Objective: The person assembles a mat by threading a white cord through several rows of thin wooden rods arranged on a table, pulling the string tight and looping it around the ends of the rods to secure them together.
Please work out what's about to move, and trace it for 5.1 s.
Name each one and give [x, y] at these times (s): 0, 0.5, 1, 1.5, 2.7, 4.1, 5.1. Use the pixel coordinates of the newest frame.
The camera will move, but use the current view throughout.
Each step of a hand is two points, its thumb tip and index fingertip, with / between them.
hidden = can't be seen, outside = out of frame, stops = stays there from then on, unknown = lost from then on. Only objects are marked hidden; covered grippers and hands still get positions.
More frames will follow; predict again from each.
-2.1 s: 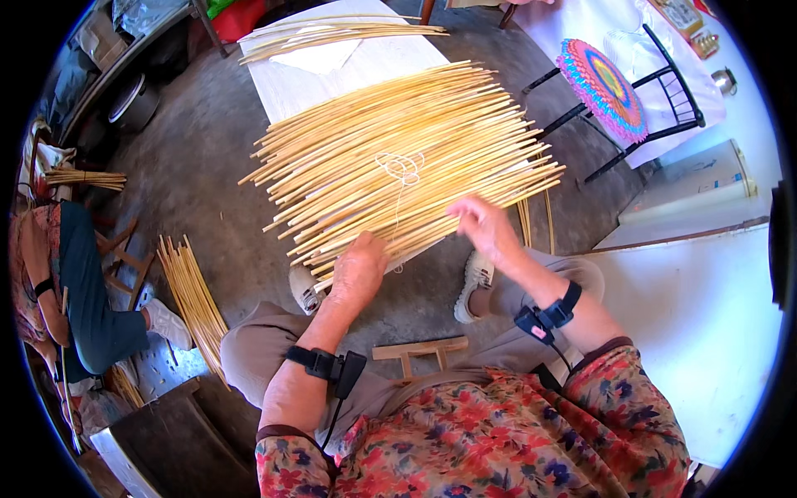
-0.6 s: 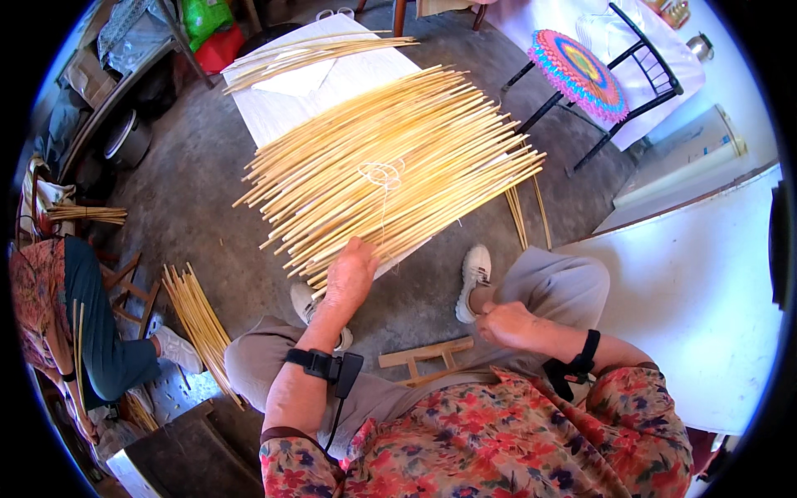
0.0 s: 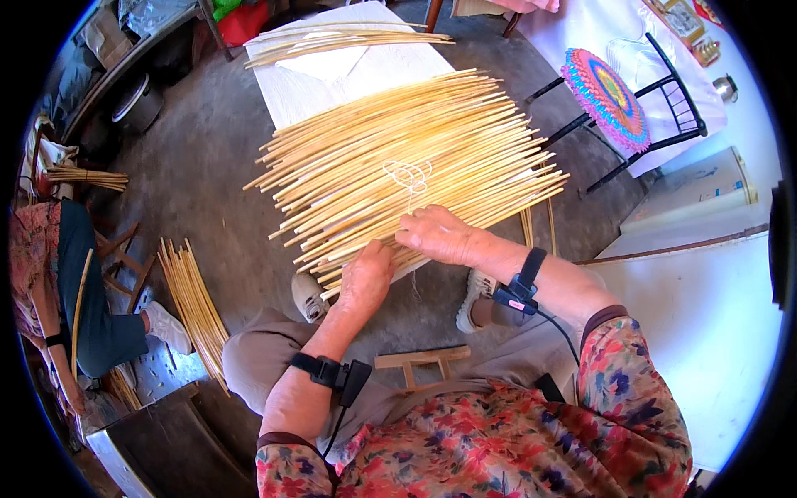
right hand: [409, 244]/[408, 241] [418, 118]/[415, 115] [426, 274]/[429, 264] [418, 269]/[422, 267] [422, 269]/[427, 263] [467, 312]/[466, 310] [401, 193]/[405, 198]

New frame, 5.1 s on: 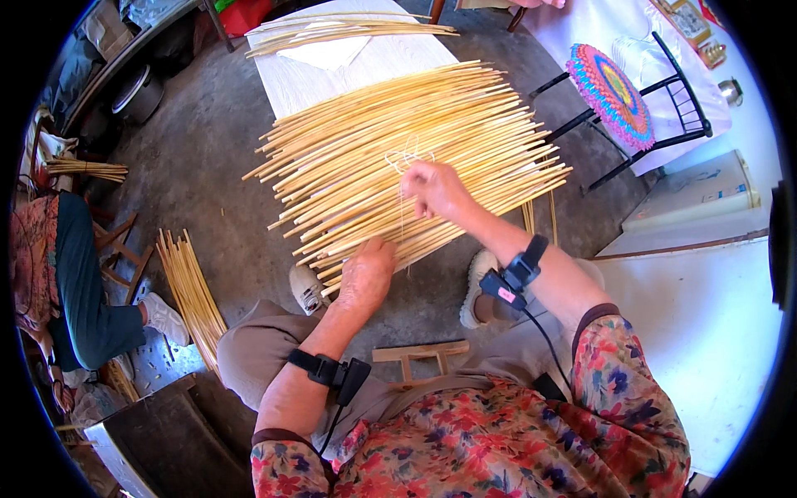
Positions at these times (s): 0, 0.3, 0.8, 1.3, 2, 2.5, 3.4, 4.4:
white cord: [405, 162] [410, 164] [410, 164] [407, 165] [414, 164] [422, 171] [434, 219] [527, 242]
large spread of thin wooden rods: [407, 168] [409, 169] [408, 168] [408, 168] [413, 165] [422, 158] stops
left hand: [394, 261]/[390, 252] [393, 261]/[389, 259] [390, 263]/[392, 246] [388, 270]/[395, 248] [391, 267]/[397, 250] [430, 269]/[433, 250] [486, 290]/[491, 294] [423, 332]/[424, 319]
right hand: [403, 184]/[408, 190] [430, 96]/[425, 101] [431, 64]/[425, 65] [409, 67]/[405, 67] [455, 85]/[448, 88] [505, 266]/[499, 266] [464, 251]/[447, 275] [638, 115]/[625, 116]

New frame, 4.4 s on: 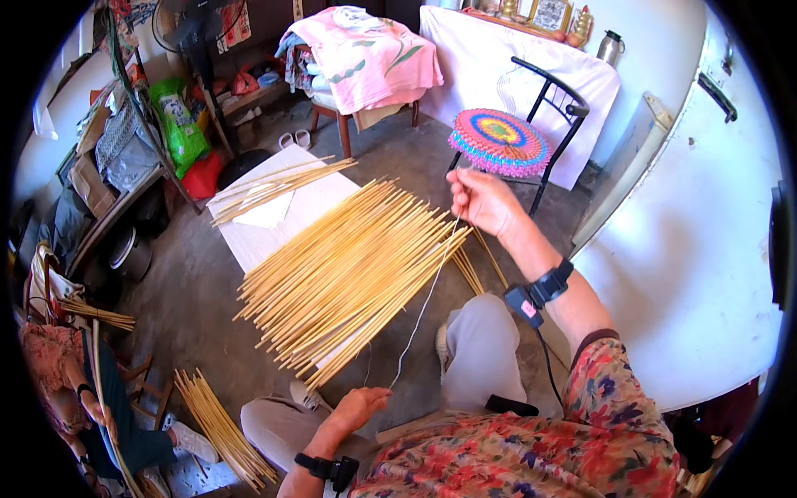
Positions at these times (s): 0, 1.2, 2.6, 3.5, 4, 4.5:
white cord: [423, 305] [420, 341] [394, 350] [430, 378] [375, 366] [367, 349]
left hand: [386, 399]/[387, 391] [369, 300]/[407, 295] [333, 272]/[364, 290] [437, 394]/[429, 395] [328, 351]/[328, 346] [329, 360]/[329, 353]
right hand: [461, 170]/[451, 178] [457, 362]/[449, 376] [447, 361]/[440, 358] [421, 359]/[411, 364] [390, 347]/[385, 347] [379, 307]/[380, 308]

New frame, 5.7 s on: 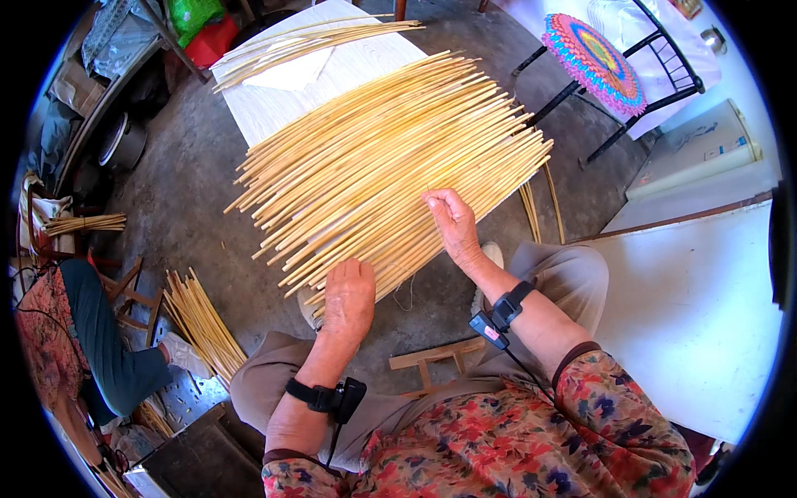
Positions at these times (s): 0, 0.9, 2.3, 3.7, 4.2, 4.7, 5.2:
left hand: [361, 283]/[363, 277] [357, 281]/[360, 271] [359, 284]/[360, 274] [356, 285]/[363, 259] stops
right hand: [429, 200]/[426, 198] [427, 199]/[425, 196] [426, 201]/[424, 196] [400, 274]/[400, 272] [402, 282]/[396, 267] stops

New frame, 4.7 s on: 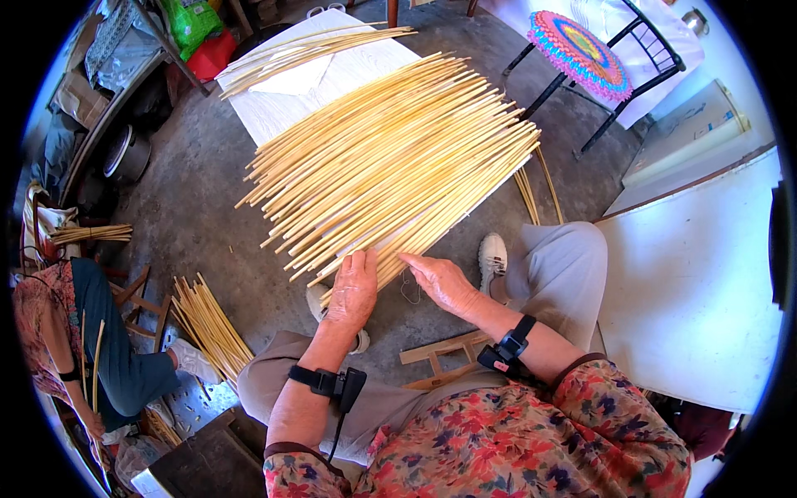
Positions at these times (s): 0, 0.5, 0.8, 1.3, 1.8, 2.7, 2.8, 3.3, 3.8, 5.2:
left hand: [364, 276]/[371, 250] [365, 276]/[370, 251] [367, 276]/[370, 252] [368, 279]/[372, 254] [369, 281]/[374, 256] [368, 281]/[375, 257] [369, 282]/[374, 257] [372, 278]/[376, 254] [371, 274]/[373, 253] [378, 266]/[382, 253]
right hand: [413, 273]/[402, 255] [412, 273]/[402, 255] [410, 269]/[403, 254] [412, 271]/[404, 256] [409, 268]/[405, 255] [405, 262]/[404, 253] [405, 261]/[404, 253] [403, 256]/[402, 253] [401, 254]/[397, 255] [398, 229]/[402, 251]

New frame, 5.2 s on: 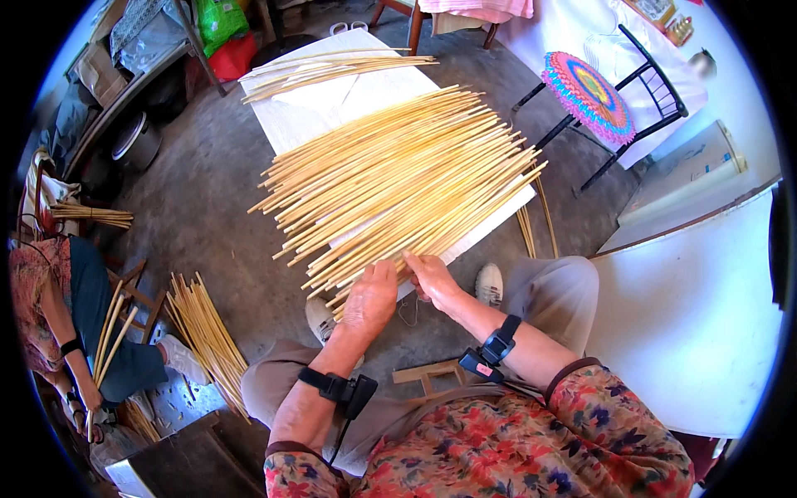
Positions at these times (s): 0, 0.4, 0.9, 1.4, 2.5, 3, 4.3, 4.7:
white cord: [407, 311] [406, 314] [402, 311] [405, 309] [418, 200] [390, 223] [424, 181] [429, 185]
narrow strip of stitched wooden rods: [442, 242] [448, 240] [471, 229] [466, 234] [471, 234] [471, 234] [471, 234] [471, 227]
left hand: [382, 285]/[387, 274] [384, 285]/[389, 272] [385, 281]/[387, 271] [383, 285]/[388, 275] [378, 278]/[384, 262] [376, 280]/[384, 263] [423, 329]/[414, 314] [440, 343]/[421, 312]
right hand: [404, 252]/[406, 274] [406, 246]/[404, 264] [401, 252]/[410, 248] [393, 249]/[398, 252] [401, 249]/[391, 245] [400, 187]/[399, 186] [445, 226]/[445, 223] [458, 267]/[462, 269]

